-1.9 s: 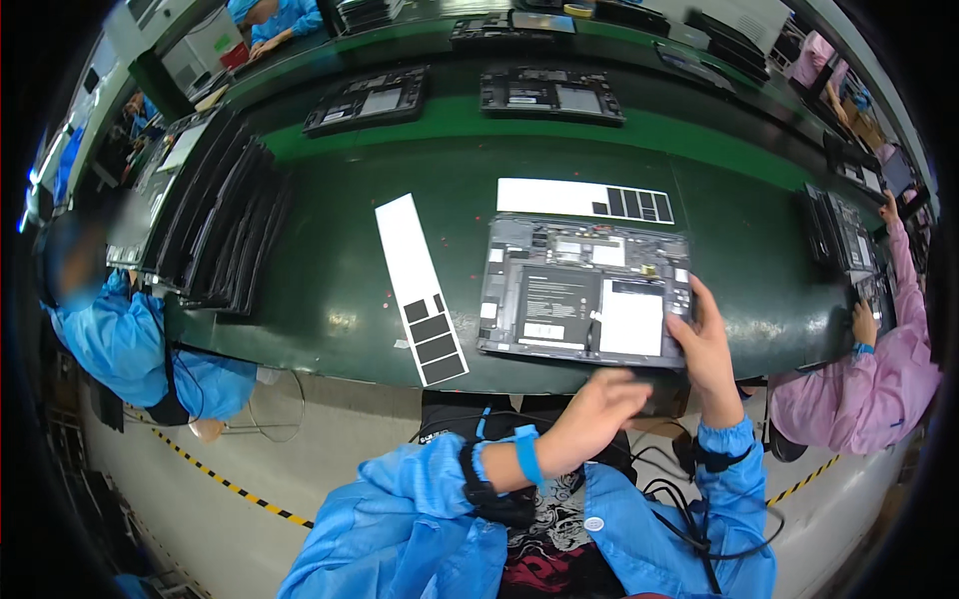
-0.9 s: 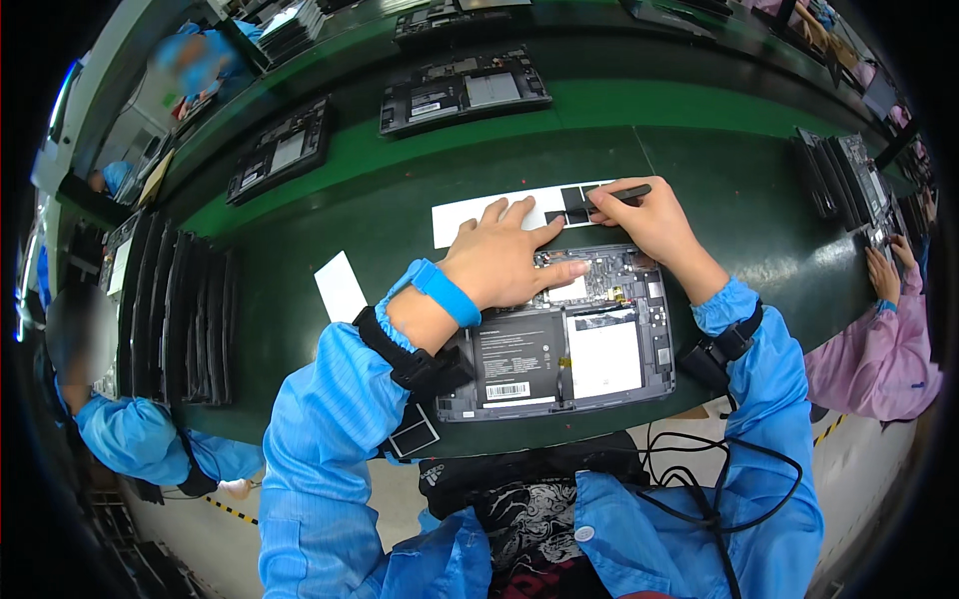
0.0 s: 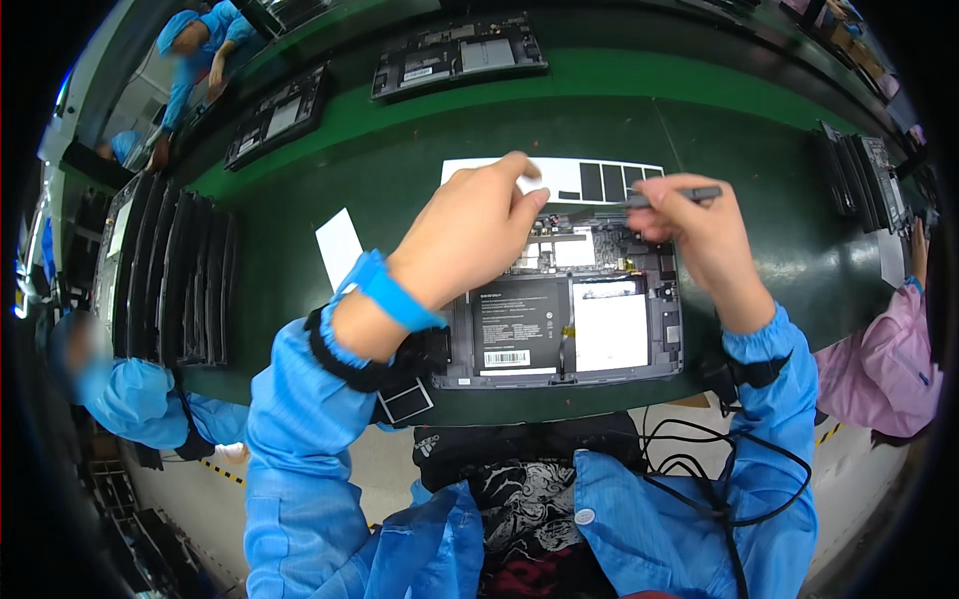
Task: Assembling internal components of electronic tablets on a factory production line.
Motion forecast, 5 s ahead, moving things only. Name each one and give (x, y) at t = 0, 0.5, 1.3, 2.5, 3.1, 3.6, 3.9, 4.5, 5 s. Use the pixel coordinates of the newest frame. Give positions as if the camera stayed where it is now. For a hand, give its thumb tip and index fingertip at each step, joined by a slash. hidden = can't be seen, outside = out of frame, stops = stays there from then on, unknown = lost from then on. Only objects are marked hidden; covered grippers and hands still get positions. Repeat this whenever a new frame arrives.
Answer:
black tweezers: (667, 198) (649, 219) (633, 225) (499, 360) (418, 332) (415, 349) (433, 348) (562, 230) (571, 229)
small black sticker: (372, 360) (372, 360) (372, 360) (372, 360) (372, 360) (378, 368) (379, 363) (493, 253) (511, 248)
left hand: (543, 191)/(531, 168) (555, 235)/(536, 237) (558, 227)/(532, 243) (416, 388)/(377, 344) (416, 384)/(377, 350) (414, 383)/(376, 348) (410, 381)/(376, 346) (484, 374)/(508, 321) (487, 384)/(513, 323)
right hand: (651, 186)/(637, 189) (630, 210)/(616, 209) (616, 219)/(606, 216) (466, 375)/(467, 359) (396, 334)/(404, 328) (392, 354)/(396, 343) (416, 351)/(413, 341) (553, 220)/(541, 222) (567, 217)/(557, 218)

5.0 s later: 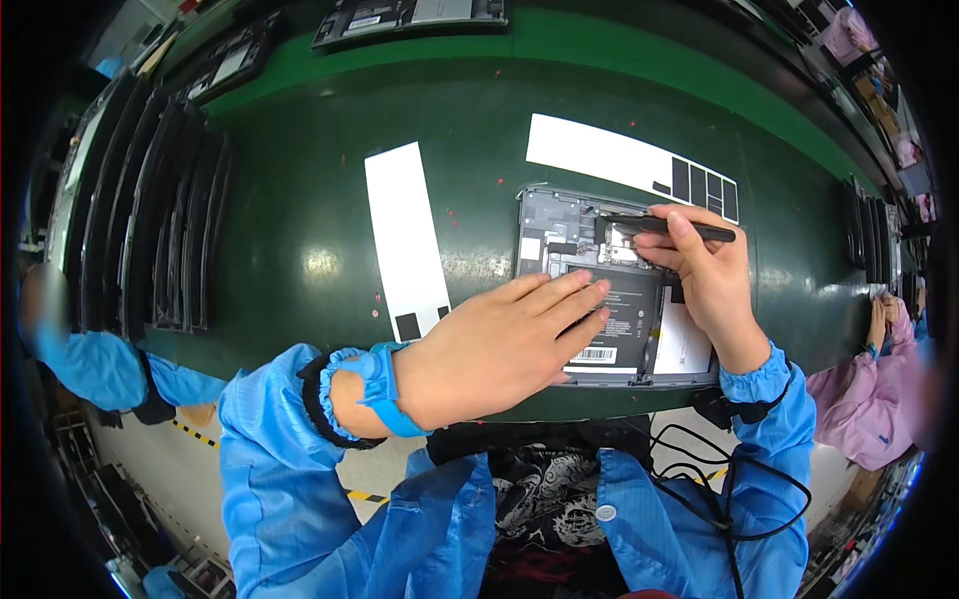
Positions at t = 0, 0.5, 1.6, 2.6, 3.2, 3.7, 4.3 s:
black tweezers: (671, 226) (671, 224) (480, 314) (726, 299) (752, 250) (743, 262) (746, 261)
small black sticker: (408, 325) (408, 325) (434, 331) (638, 288) (705, 239) (692, 255) (696, 253)
left hand: (561, 376)/(603, 313) (593, 355)/(613, 276) (437, 371)/(399, 312) (436, 350)/(411, 276) (673, 356)/(706, 283) (660, 377)/(698, 318) (681, 375)/(707, 302)
right hand: (675, 215)/(653, 210) (674, 211)/(651, 206) (449, 317)/(460, 299) (705, 296)/(691, 267) (758, 241)/(736, 232) (748, 252)/(728, 245) (750, 251)/(730, 242)

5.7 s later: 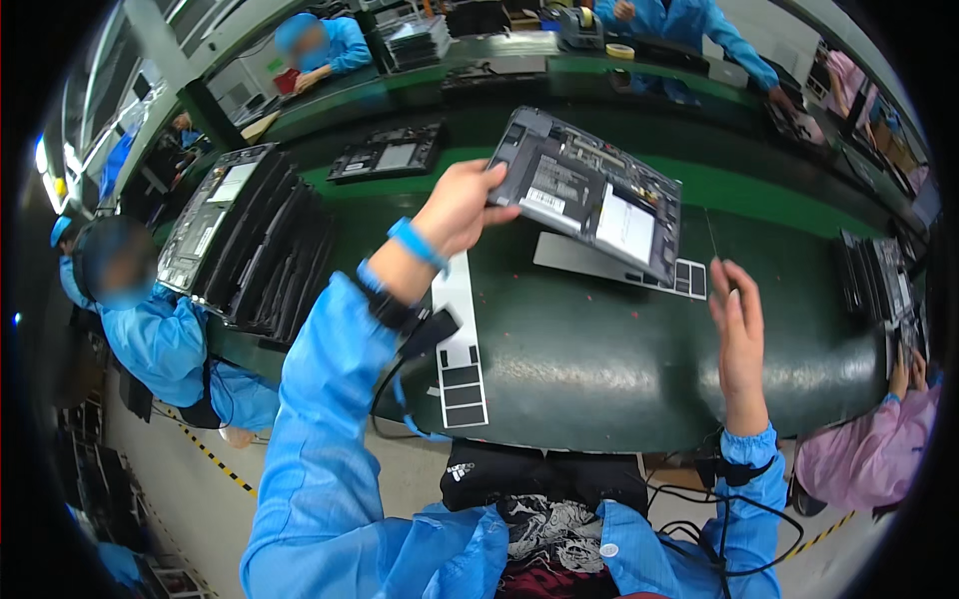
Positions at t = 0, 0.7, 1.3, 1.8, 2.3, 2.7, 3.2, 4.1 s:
open tablet with battery and circuit board: (587, 192) (489, 150) stops
open tablet with battery and circuit board: (385, 153) (385, 153) (380, 150) (363, 146) (319, 146) (398, 93) (601, 327) (612, 371)
black tweezers: (724, 270) (692, 324) (693, 320) (688, 317) (682, 323) (696, 320) (692, 298) (683, 260)
left hand: (500, 168)/(514, 172) (377, 158)/(372, 169) (365, 166)/(353, 169) (372, 171)/(361, 166) (356, 158)/(356, 165) (374, 98)/(373, 102) (635, 390)/(626, 361) (615, 278)/(614, 250)
right hand: (723, 296)/(723, 268) (682, 337)/(681, 314) (675, 326)/(674, 310) (680, 325)/(678, 310) (683, 333)/(680, 318) (688, 324)/(687, 307) (704, 378)/(719, 335) (676, 252)/(664, 257)

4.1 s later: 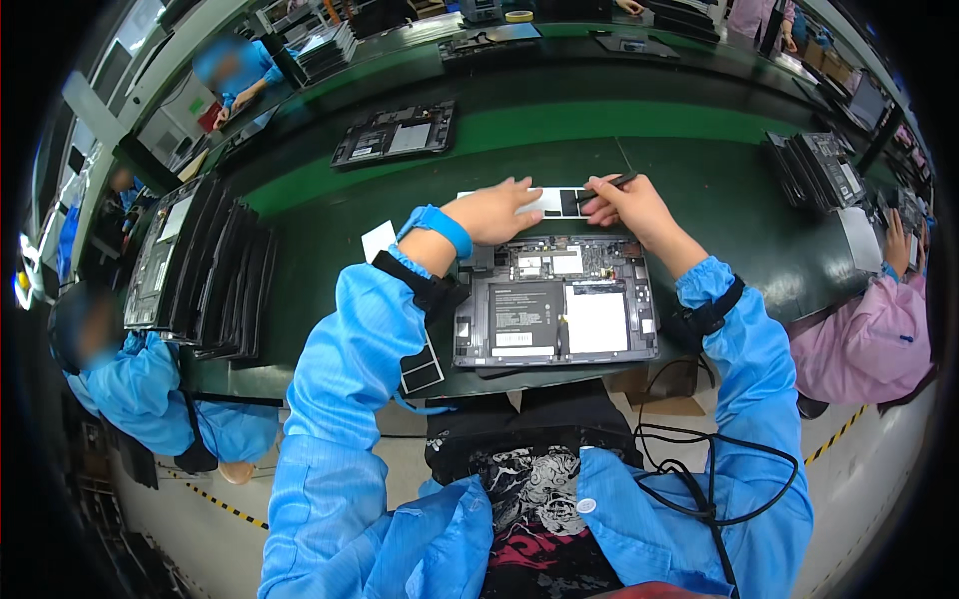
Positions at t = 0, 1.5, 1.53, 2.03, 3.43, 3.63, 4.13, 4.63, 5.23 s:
black tweezers: (605, 187) (632, 237) (630, 237) (624, 237) (615, 244) (632, 238) (566, 350) (437, 322) (526, 282)
small black sticker: hidden hidden hidden hidden hidden hidden hidden (414, 341) (477, 303)
left hand: (539, 217)/(536, 193) (547, 223)/(532, 226) (548, 228)/(534, 232) (558, 248)/(544, 259) (558, 246)/(523, 251) (556, 253)/(520, 257) (432, 387)/(402, 343) (437, 373)/(399, 325) (427, 363)/(398, 316)
right hand: (595, 181)/(587, 190) (616, 226)/(609, 229) (615, 229)/(608, 232) (607, 231)/(601, 232) (598, 244)/(594, 242) (611, 229)/(606, 224) (541, 356)/(538, 342) (422, 324)/(431, 324) (498, 281)/(495, 273)

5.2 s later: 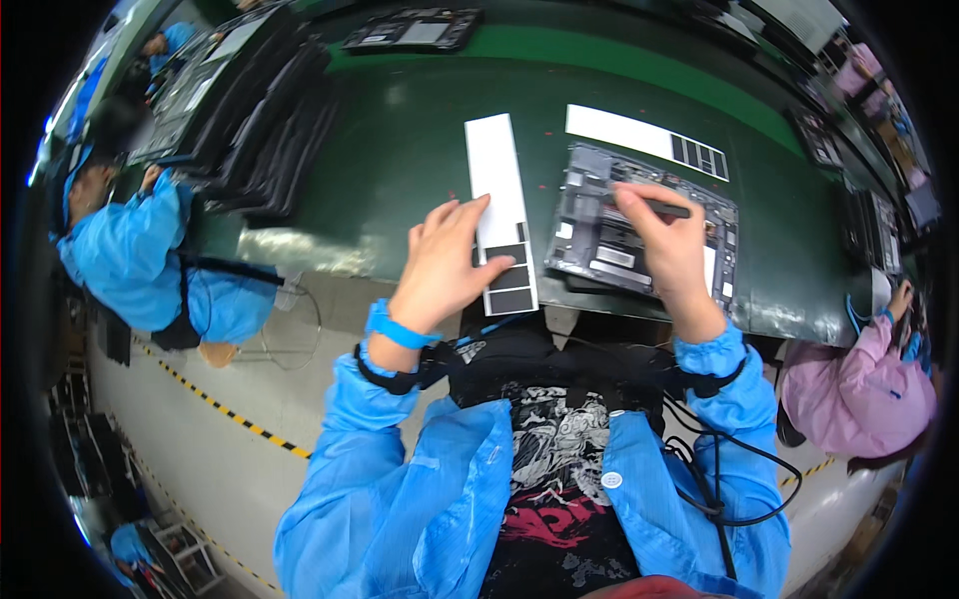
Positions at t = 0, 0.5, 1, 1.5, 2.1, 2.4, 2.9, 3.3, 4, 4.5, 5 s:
black tweezers: (649, 205) (678, 195) (677, 193) (679, 194) (676, 194) (675, 192) (679, 192) (621, 232) (563, 221) (564, 218) (610, 216)
small black sticker: (590, 210) (627, 189) (625, 185) (624, 184) (626, 180) (625, 180) hidden hidden hidden hidden hidden
small black sticker: (521, 232) (521, 232) (521, 232) (521, 232) (521, 232) (521, 232) (521, 232) (521, 232) (521, 232) (520, 234) (547, 222)
left hand: (501, 261)/(484, 201) (595, 269)/(625, 235) (594, 277)/(624, 240) (597, 276)/(627, 240) (609, 274)/(631, 226) (614, 270)/(631, 211) (632, 253)/(631, 199) (504, 279)/(498, 235) unknown
right hand: (623, 194)/(616, 186) (665, 186)/(654, 180) (668, 186)/(660, 181) (667, 186)/(660, 181) (667, 186)/(659, 181) (665, 185)/(657, 179) (665, 183)/(657, 175) (603, 225)/(598, 219) (549, 218)/(552, 211) (548, 220)/(548, 210) (594, 209)/(587, 199)

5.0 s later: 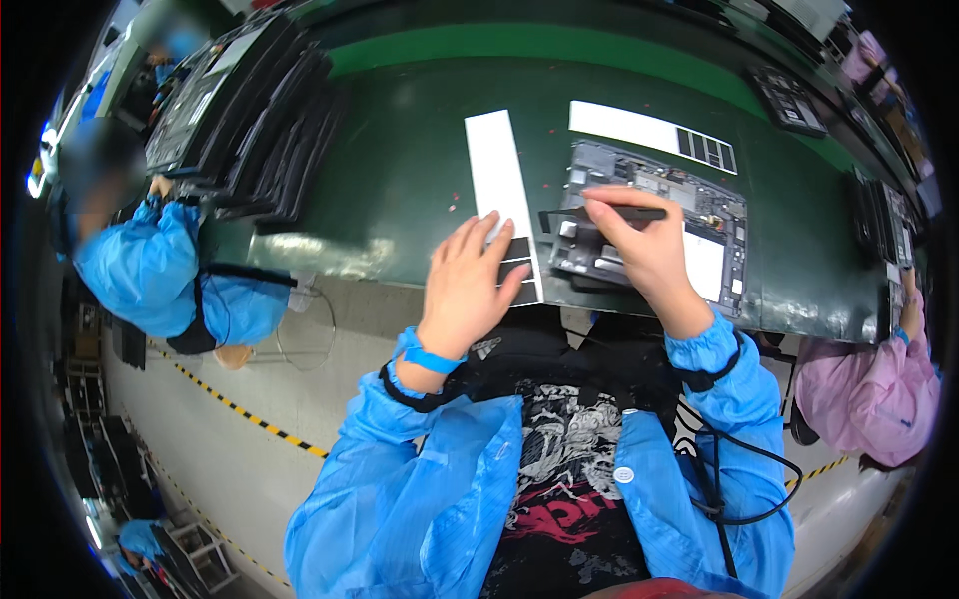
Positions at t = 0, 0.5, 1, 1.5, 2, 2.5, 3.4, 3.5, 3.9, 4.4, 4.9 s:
open tablet with battery and circuit board: (650, 226) (650, 226) (650, 226) (650, 226) (650, 226) (650, 226) (610, 11) (605, 12) (572, 15) stops
open tablet with battery and circuit board: (784, 102) (784, 102) (784, 102) (784, 102) (784, 102) (784, 102) (784, 102) (784, 102) (784, 102) (731, 69) (724, 60)
black tweezers: (610, 213) (761, 211) (752, 220) (748, 217) (758, 211) (778, 278) hidden hidden hidden hidden hidden
small black sticker: (544, 222) (717, 199) (705, 213) (703, 209) (708, 204) hidden hidden hidden hidden hidden hidden
left hand: (521, 269)/(509, 223) (694, 282)/(701, 231) (696, 295)/(706, 266) (697, 302)/(707, 271) (714, 297)/(716, 235) (617, 256)/(597, 192) (646, 339)/(683, 270) (671, 344)/(699, 284) (725, 303)/(728, 272) (775, 223)/(783, 241) (644, 247)/(666, 216)
right hand: (594, 206)/(586, 196) (759, 198)/(749, 193) (747, 211)/(736, 209) (746, 207)/(735, 207) (752, 202)/(740, 197) (797, 271)/(778, 252) (693, 41)/(692, 33) (677, 32)/(677, 26) (691, 22)/(693, 25) (777, 89)/(784, 91) (794, 82)/(794, 73)

